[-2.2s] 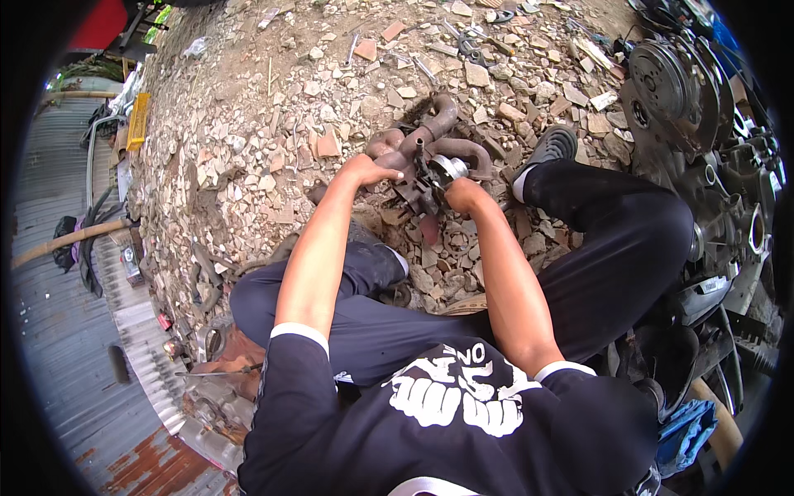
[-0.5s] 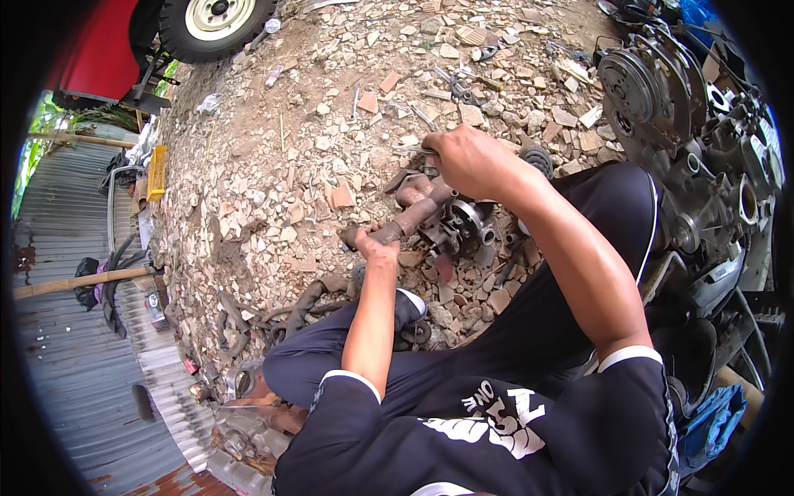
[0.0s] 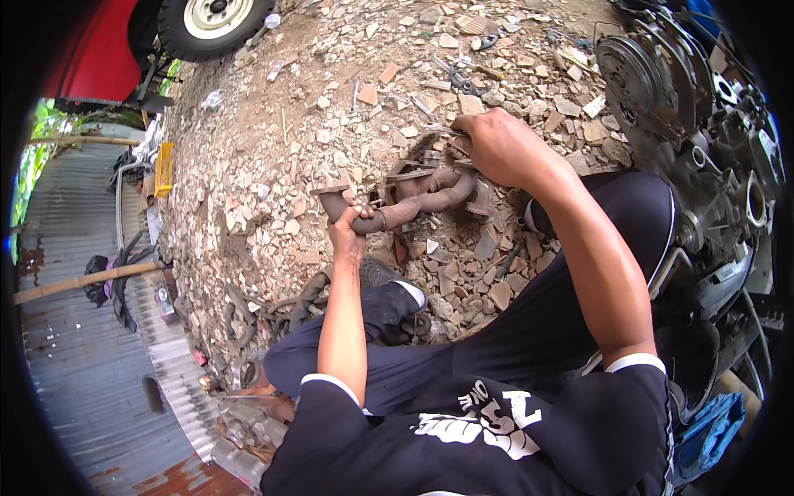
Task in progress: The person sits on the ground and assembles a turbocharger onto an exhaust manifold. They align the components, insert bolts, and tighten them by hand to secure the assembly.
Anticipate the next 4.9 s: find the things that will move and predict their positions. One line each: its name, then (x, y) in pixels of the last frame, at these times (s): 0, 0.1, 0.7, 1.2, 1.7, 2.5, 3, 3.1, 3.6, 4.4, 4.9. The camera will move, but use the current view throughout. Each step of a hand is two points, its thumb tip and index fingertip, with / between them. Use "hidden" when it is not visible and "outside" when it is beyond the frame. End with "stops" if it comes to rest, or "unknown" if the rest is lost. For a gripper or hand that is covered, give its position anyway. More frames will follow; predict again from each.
rusty exhaust manifold with turbocharger: (419, 198) (420, 206) (423, 223) (425, 224) (413, 206) (411, 224) (402, 217) (406, 220) (443, 219) (444, 216) (435, 204)
small silver wrench: (447, 131) (451, 136) (439, 162) (456, 183) (460, 185) (466, 187) (471, 178) (487, 169) hidden hidden hidden
left hand: (360, 209)/(356, 204) (376, 225)/(370, 218) (405, 252)/(392, 246) (417, 263)/(405, 254) (408, 251)/(399, 234) (418, 263)/(406, 257) (369, 254)/(380, 236) (380, 258)/(388, 242) (387, 269)/(393, 248) (374, 261)/(385, 244) (346, 269)/(355, 238)
right hand: (466, 139)/(470, 135) (471, 145)/(475, 141) (459, 171)/(462, 161) (470, 190)/(471, 180) (465, 161)/(468, 154) (477, 194)/(481, 183) (472, 187)/(485, 175) (480, 183)/(497, 173) (482, 143)/(498, 143) (474, 165)/(498, 148) (483, 125)/(516, 106)

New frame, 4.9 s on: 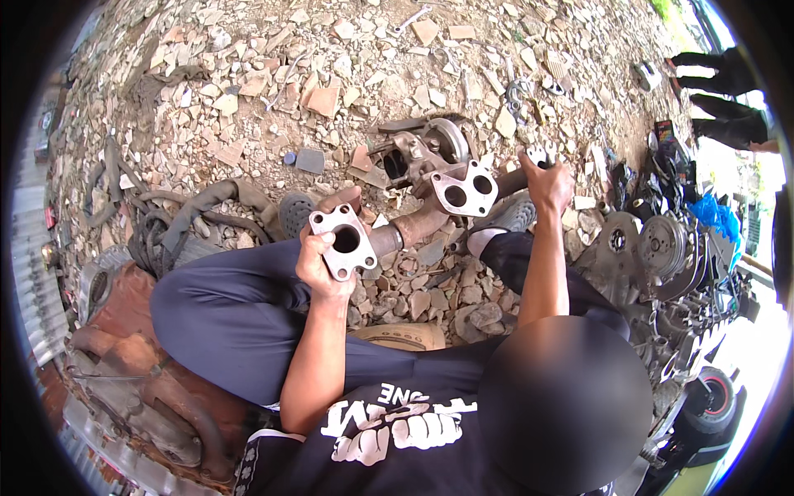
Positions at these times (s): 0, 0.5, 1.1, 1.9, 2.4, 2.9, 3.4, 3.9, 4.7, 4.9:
rusty exhaust manifold with turbocharger: (440, 201) (412, 177) (382, 133) (376, 91) (388, 97) (384, 102) stops
small silver wrench: hidden hidden hidden (447, 149) (452, 141) (434, 136) (415, 115) (406, 117) stops
left hand: (322, 234)/(346, 193) (273, 185)/(298, 170) (265, 120)/(275, 122) (342, 123)/(322, 100) (362, 126)/(349, 114) (358, 116)/(355, 119) (344, 110)/(338, 117) (346, 112)/(343, 118) stops
right hand: (521, 159)/(552, 165) (490, 135)/(523, 141) (472, 81)/(494, 84) (442, 152)/(440, 153) (454, 153)/(454, 143) (441, 149)/(441, 138) (424, 116)/(419, 111) (420, 117)/(414, 111) stops

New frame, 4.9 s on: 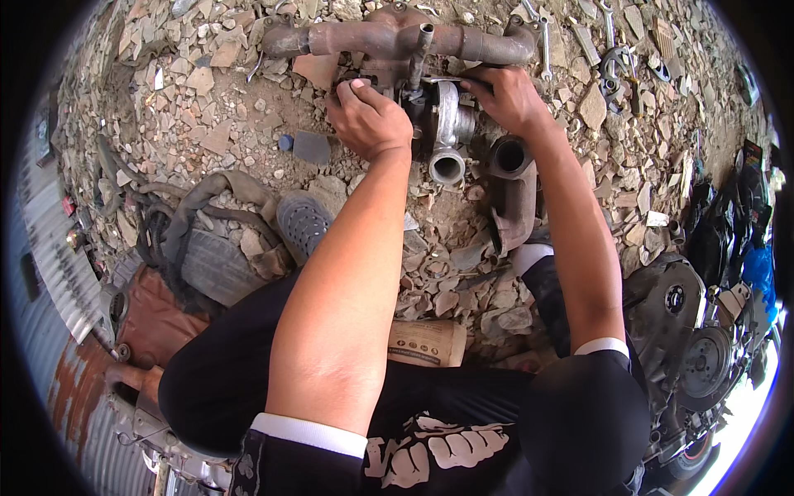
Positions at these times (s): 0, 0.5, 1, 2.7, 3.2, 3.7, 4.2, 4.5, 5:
rusty exhaust manifold with turbocharger: (404, 64) (404, 64) (405, 64) (397, 120) (391, 129) (389, 124) (388, 126) (395, 130) (395, 133)
small silver wrench: (449, 79) (442, 82) (436, 81) (419, 164) (435, 154) (433, 154) (431, 162) (439, 152) (431, 141)
left hand: (354, 82)/(360, 85) (355, 81)/(354, 86) (355, 83)/(354, 88) (358, 135)/(338, 134) (367, 137)/(364, 140) (365, 139)/(360, 140) (362, 146)/(354, 141) (359, 147)/(351, 137) (353, 149)/(345, 138)
right hand: (467, 82)/(467, 75) (465, 86)/(466, 82) (449, 82)/(476, 87) (415, 161)/(449, 155) (444, 149)/(468, 157) (438, 143)/(472, 149) (443, 155)/(467, 164) (456, 153)/(464, 148) (442, 139)/(444, 125)

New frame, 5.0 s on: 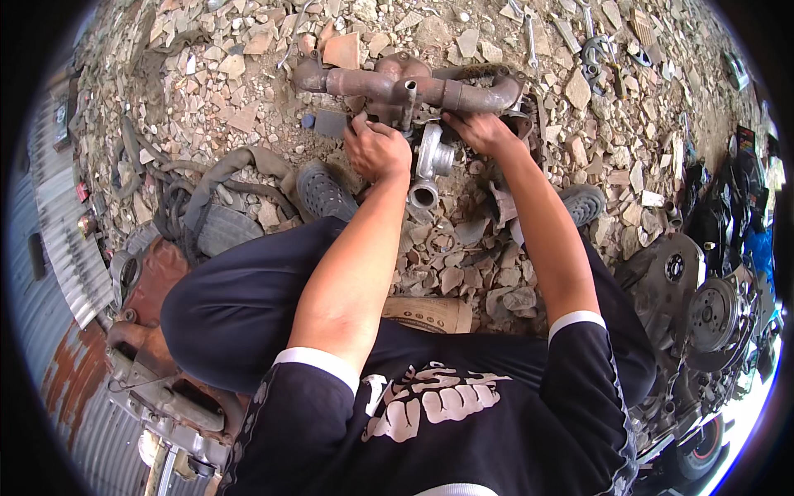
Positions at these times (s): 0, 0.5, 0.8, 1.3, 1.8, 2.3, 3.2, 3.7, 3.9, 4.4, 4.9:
large steel wrench: (588, 25) (588, 25) (588, 25) (588, 25) (588, 25) (588, 25) (588, 25) (588, 25) (588, 25) (590, 13) (607, 58)
right hand: (447, 119)/(448, 110) (425, 133)/(439, 99) (418, 135)/(444, 99) (441, 121)/(445, 113) (438, 113)/(452, 118) (464, 125)/(460, 109) (518, 154)/(512, 149) (568, 18)/(591, 20) (567, 26)/(592, 22) (591, 19)/(599, 17) (614, 54)/(626, 60)

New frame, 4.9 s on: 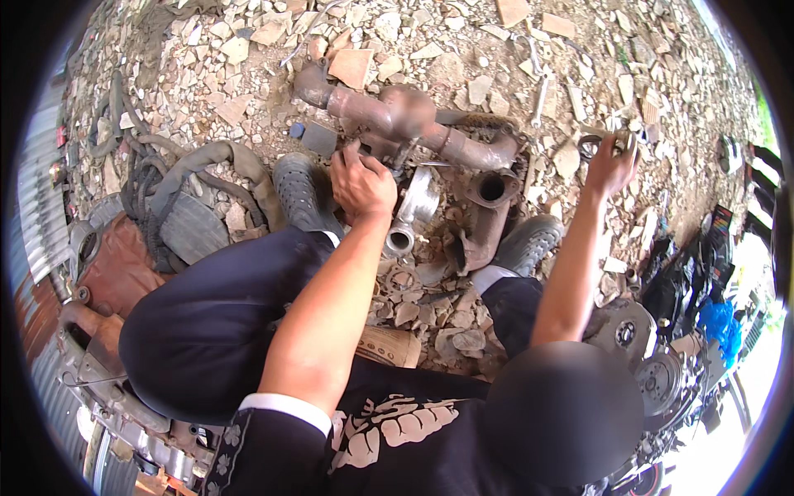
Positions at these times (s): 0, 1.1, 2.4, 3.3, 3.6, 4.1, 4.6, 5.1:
small silver wrench: (433, 164) hidden (452, 160) (453, 163) (460, 165) (463, 163) hidden hidden
large steel wrench: (608, 135) (559, 317) (513, 250) (481, 209) (484, 210) (470, 198) (482, 209) (481, 205)
left hand: (362, 158)/(356, 143) (444, 182)/(447, 167) (431, 161)/(429, 159) (433, 161)/(429, 163) (437, 161)/(432, 164) (441, 159)/(435, 160) (459, 172)/(456, 173) (460, 170)/(455, 172)
right hand: (614, 130)/(624, 135) (556, 354)/(558, 348) (515, 279)/(518, 264) (489, 228)/(488, 217) (485, 227)/(478, 217) (450, 211)/(459, 209) (482, 225)/(477, 223) (486, 222)/(480, 216)

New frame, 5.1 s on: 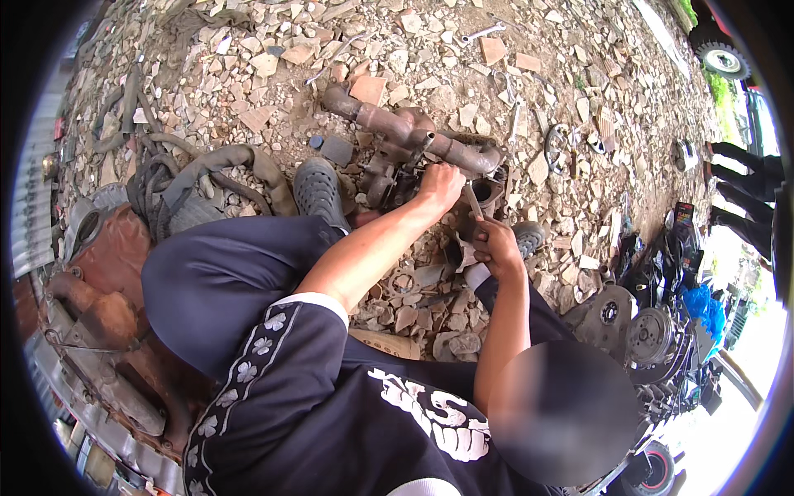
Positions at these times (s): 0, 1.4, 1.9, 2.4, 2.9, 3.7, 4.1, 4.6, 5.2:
large steel wrench: (475, 205) (475, 206) (470, 210) (464, 200) (472, 196) (457, 191) (440, 179) (444, 179) (444, 172)
left hand: (453, 183)/(448, 185) (453, 183)/(450, 188) (450, 180)/(446, 183) (398, 123)/(409, 114) (419, 153)/(420, 124) (445, 151)/(448, 132) (446, 145)/(456, 120) (437, 126)/(441, 105) (414, 125)/(408, 117)
right hand: (480, 219)/(473, 216) (477, 222)/(472, 213) (470, 228)/(465, 217) (463, 220)/(456, 208) (472, 217)/(464, 203) (444, 194)/(449, 210) (419, 178)/(436, 188) (417, 178)/(441, 181) (396, 190)/(418, 180)

